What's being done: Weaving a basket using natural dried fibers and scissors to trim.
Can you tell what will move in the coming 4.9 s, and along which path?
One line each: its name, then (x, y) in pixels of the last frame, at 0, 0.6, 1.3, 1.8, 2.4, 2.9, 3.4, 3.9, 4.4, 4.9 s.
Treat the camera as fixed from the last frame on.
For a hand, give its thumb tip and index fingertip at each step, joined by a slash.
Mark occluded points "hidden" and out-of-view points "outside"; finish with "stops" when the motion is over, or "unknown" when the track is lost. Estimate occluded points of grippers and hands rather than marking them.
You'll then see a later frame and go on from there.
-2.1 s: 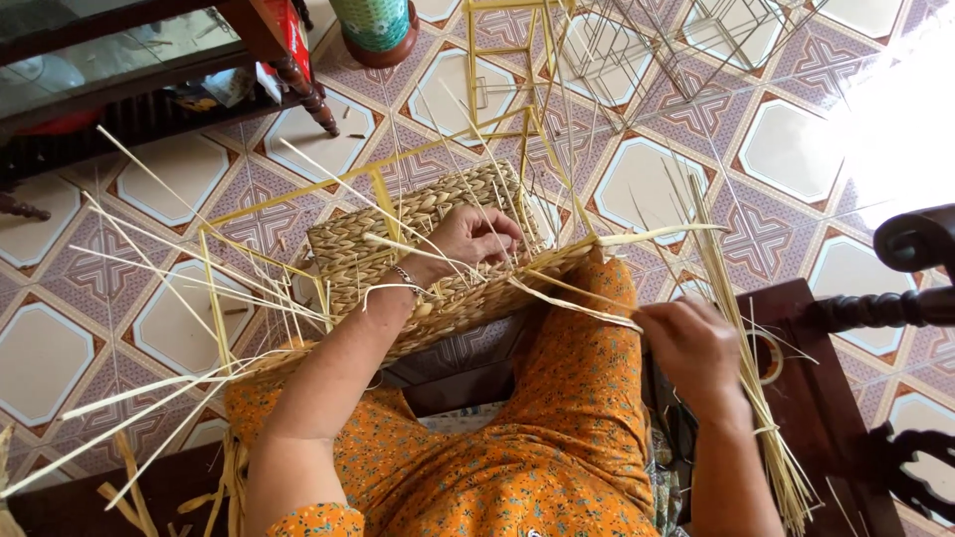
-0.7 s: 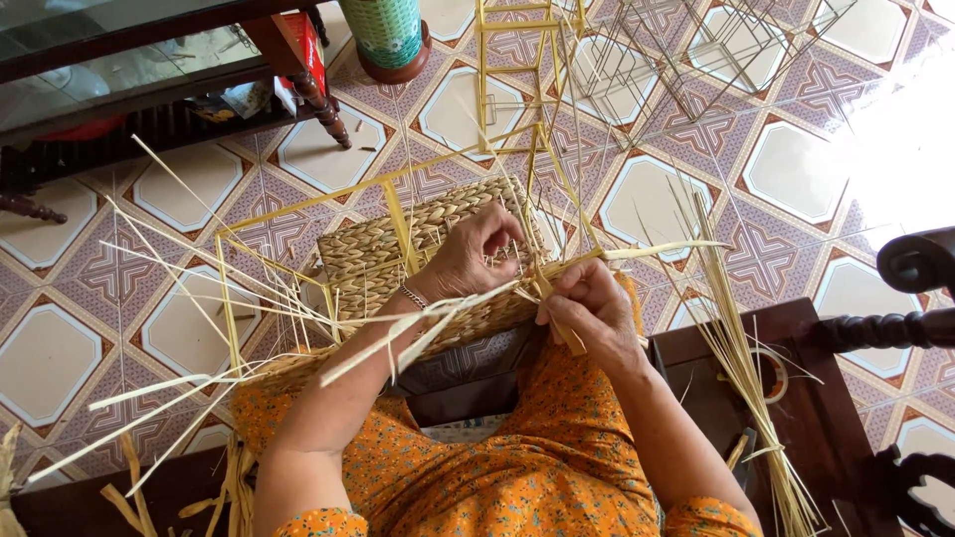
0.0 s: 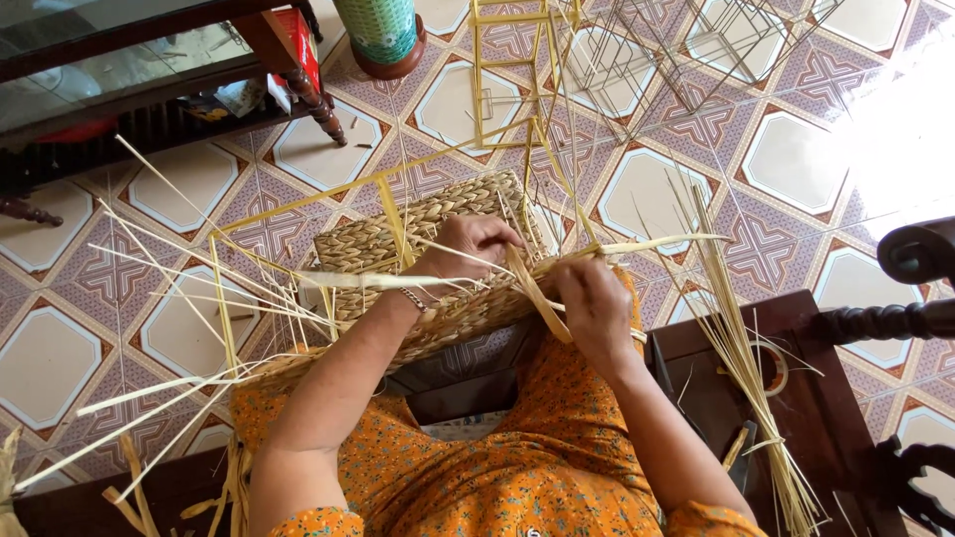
flat tan fiber strand: (540, 301) (531, 309) (535, 309) (535, 312) (611, 322) (585, 301) (578, 298) (629, 299) (680, 306) (568, 320)
left hand: (510, 250)/(519, 245) (528, 266)/(527, 257) (528, 280)/(528, 266) (530, 273)/(529, 263) (527, 276)/(532, 271) (526, 284)/(535, 271) (529, 278)/(535, 268) (542, 239)/(550, 240) (542, 253)/(548, 246) (548, 265)/(553, 245)
right hand: (559, 271)/(557, 265) (542, 285)/(546, 280) (536, 284)/(548, 280) (529, 290)/(542, 283) (691, 368)/(697, 374) (627, 313)/(632, 296) (606, 315)/(611, 315) (709, 325)/(702, 318) (748, 293)/(717, 300) (567, 273)/(564, 302)

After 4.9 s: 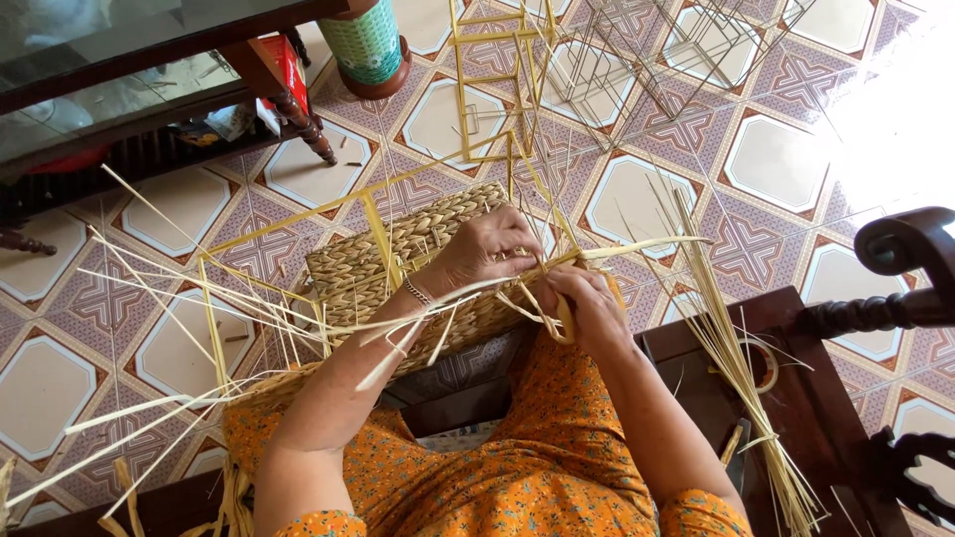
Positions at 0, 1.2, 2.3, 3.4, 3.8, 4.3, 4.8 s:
flat tan fiber strand: (558, 321) (526, 299) (570, 310) (557, 289) (595, 296) (640, 292) (545, 271)
left hand: (536, 267)/(541, 247) (521, 262)/(518, 262) (521, 268)/(527, 268) (526, 282)/(529, 268) (509, 274)/(522, 262) (529, 260)/(533, 250) (536, 266)/(539, 247)
right hand: (556, 274)/(553, 303) (540, 298)/(535, 273) (614, 344)/(607, 346) (577, 299)/(584, 299) (641, 316)/(638, 319) (713, 283)/(689, 294) (546, 274)/(557, 312)

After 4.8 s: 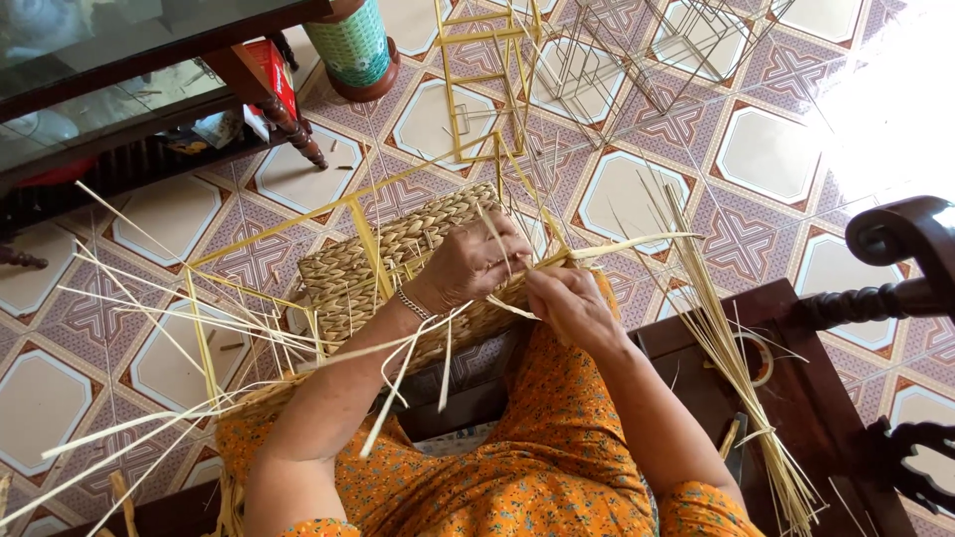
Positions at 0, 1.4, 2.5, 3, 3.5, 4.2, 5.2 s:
flat tan fiber strand: (537, 273) (540, 305) (582, 311) (551, 292) (588, 306) (527, 272) (538, 274)
left hand: (528, 268)/(530, 249) (530, 271)/(531, 259) (522, 273)/(530, 265) (525, 284)/(526, 277) (523, 273)/(530, 254) (518, 260)/(518, 241) (542, 274)/(539, 266)
right hand: (538, 276)/(550, 314) (531, 297)/(540, 278) (646, 346)/(649, 352) (571, 304)/(572, 293) (630, 329)/(619, 318) (533, 278)/(531, 298) (562, 302)/(554, 282)

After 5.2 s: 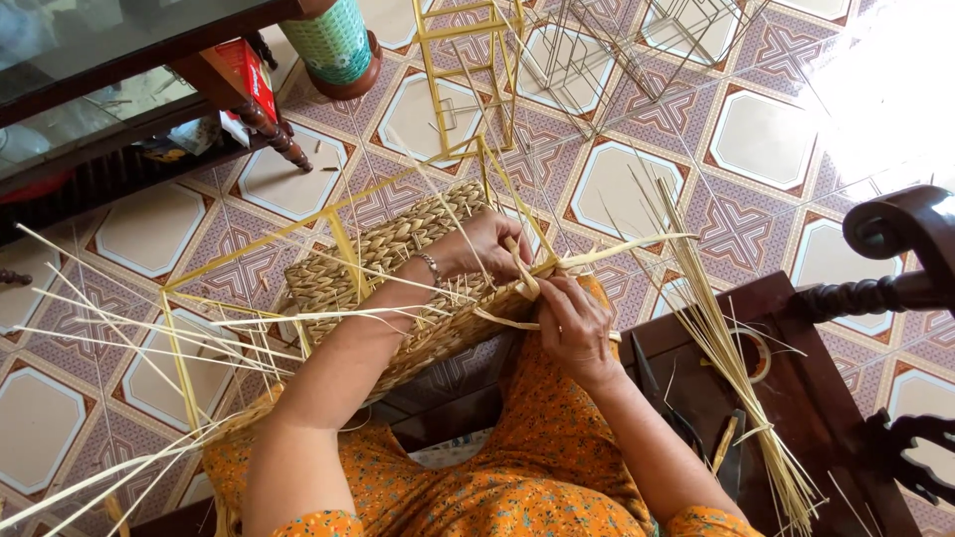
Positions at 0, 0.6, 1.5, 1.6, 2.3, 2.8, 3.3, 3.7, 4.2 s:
flat tan fiber strand: (524, 272) (506, 268) (561, 299) (572, 305) (544, 288) (564, 299) (555, 298) (527, 273) (511, 285)
left hand: (529, 271)/(525, 263) (529, 275)/(530, 265) (506, 277)/(519, 273) (505, 281)/(524, 272) (526, 268)/(520, 272) (519, 260)/(519, 263) (515, 260)/(516, 253) (524, 277)/(523, 255) (518, 257)/(522, 251)
right hand: (549, 299)/(539, 280) (531, 285)/(539, 280) (604, 315)/(602, 324) (631, 330)/(627, 336) (555, 301)/(560, 290) (582, 317)/(584, 322) (583, 305)/(580, 322) (542, 288)/(538, 301) (531, 298)/(526, 288)

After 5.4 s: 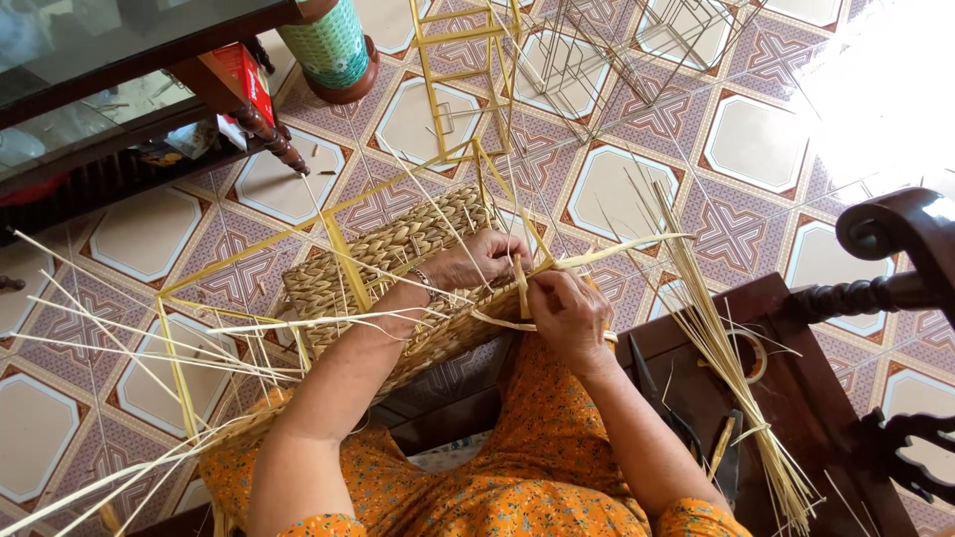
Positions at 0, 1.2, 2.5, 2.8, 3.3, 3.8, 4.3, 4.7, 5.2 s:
flat tan fiber strand: (522, 288) (553, 293) (533, 281) (523, 273) (520, 277) (517, 277) (555, 296) (576, 304) (561, 285)
left hand: (530, 267)/(525, 275) (527, 289)/(524, 273) (525, 260)/(523, 257) (523, 249)/(526, 245) (535, 266)/(532, 260) (528, 271)/(530, 274) (523, 263)/(527, 261) (509, 272)/(533, 270) (536, 275)/(539, 270)
right hand: (533, 281)/(538, 280) (566, 308)/(571, 305) (544, 266)/(536, 283) (551, 280)/(562, 268) (541, 279)/(565, 273) (545, 284)/(547, 276) (582, 306)/(583, 313) (623, 319)/(621, 301) (566, 293)/(581, 301)

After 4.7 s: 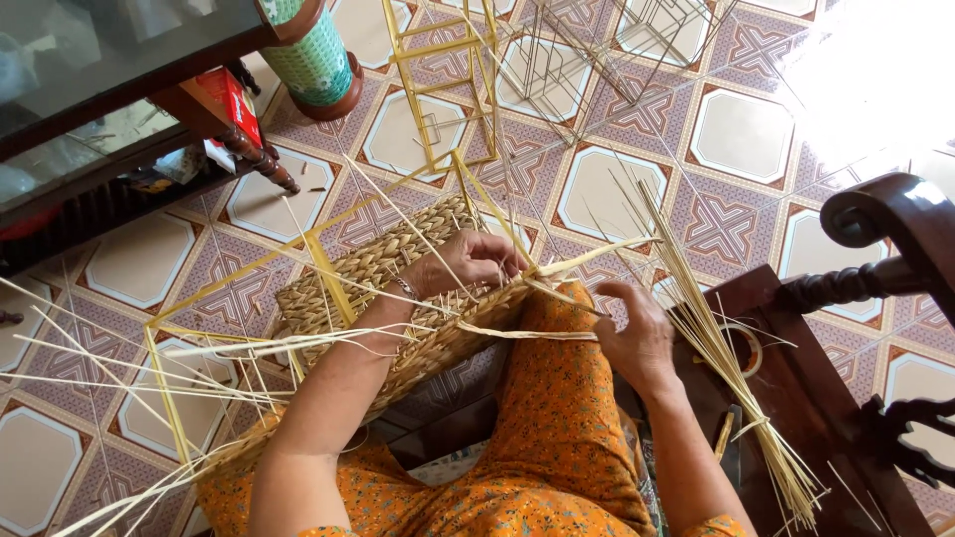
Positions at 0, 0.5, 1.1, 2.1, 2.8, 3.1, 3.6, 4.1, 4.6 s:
flat tan fiber strand: (567, 300) (550, 282) hidden hidden hidden hidden hidden hidden hidden
pale cream fiber strand: (597, 254) (597, 254) (587, 261) (595, 243) (517, 251) (513, 252) (515, 257) (517, 259) (567, 270)
left hand: (497, 273)/(521, 269) (524, 274)/(526, 269) (487, 274)/(525, 243) (499, 223)/(501, 213) (509, 252)/(516, 246) (516, 264)/(517, 255) (519, 269)/(517, 256) (523, 267)/(521, 249) (519, 260)/(521, 245)
right hand: (614, 313)/(611, 294) (555, 290)/(571, 297) (583, 276)/(570, 280) (548, 272)/(554, 265) (532, 276)/(543, 265) (532, 277)/(549, 276) (531, 281)/(538, 276) (532, 283)/(538, 281) (543, 289)/(548, 292)

